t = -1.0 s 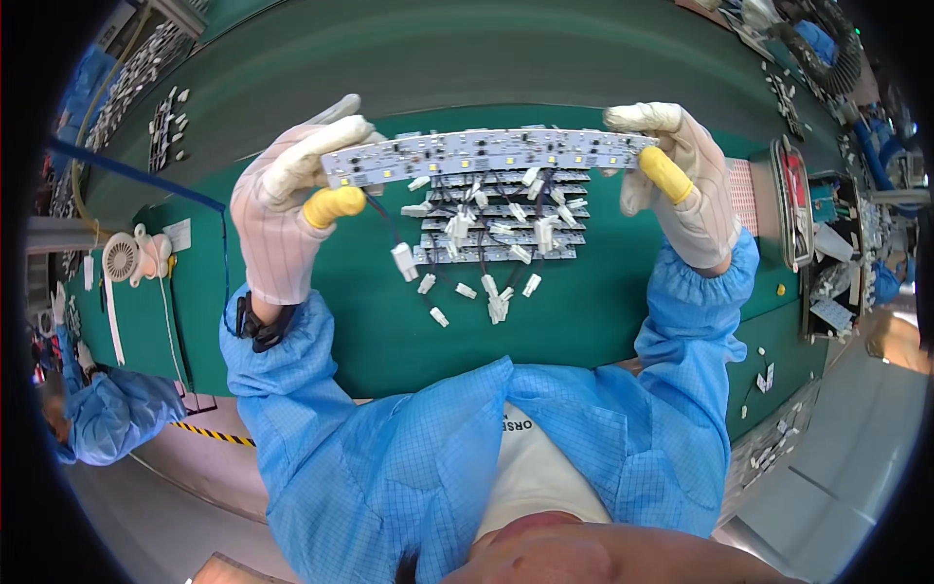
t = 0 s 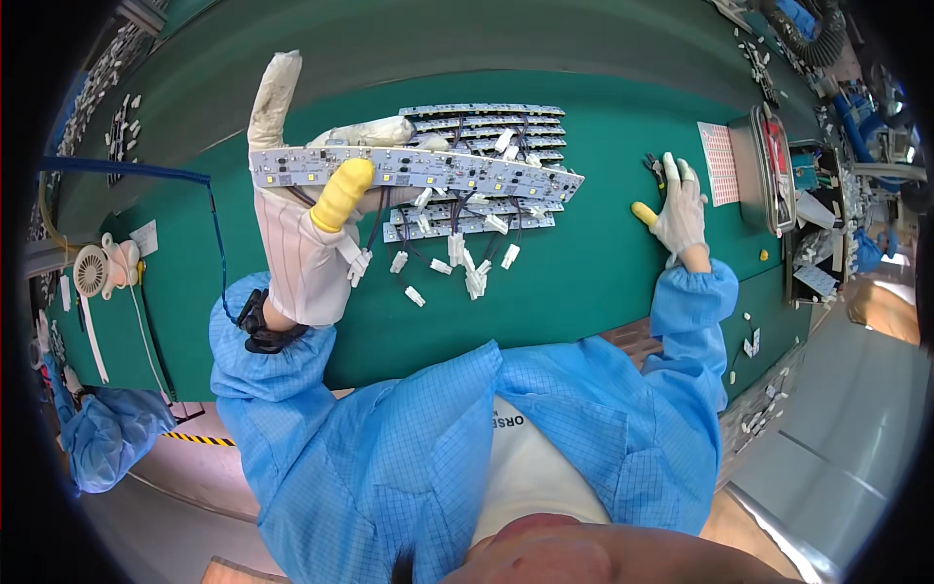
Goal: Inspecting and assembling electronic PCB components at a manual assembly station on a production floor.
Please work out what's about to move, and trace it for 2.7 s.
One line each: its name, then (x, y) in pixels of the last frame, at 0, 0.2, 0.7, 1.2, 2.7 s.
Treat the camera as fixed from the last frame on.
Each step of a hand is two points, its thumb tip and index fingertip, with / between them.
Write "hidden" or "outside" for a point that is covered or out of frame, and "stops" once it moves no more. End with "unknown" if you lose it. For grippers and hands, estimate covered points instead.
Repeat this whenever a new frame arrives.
long white LED circuit board strip with wires: (420, 169) (428, 174) (447, 204) (447, 206) (424, 135)
black and yellow cutting pliers: (660, 174) (659, 175) (543, 199) (542, 199) hidden
left hand: (361, 162)/(287, 75) (376, 164)/(302, 74) (414, 211)/(316, 93) (414, 219)/(313, 102) (367, 188)/(305, 64)
right hand: (643, 208)/(669, 155) (665, 199)/(665, 161) (546, 226)/(563, 162) (543, 225)/(555, 165) (588, 126)/(560, 99)

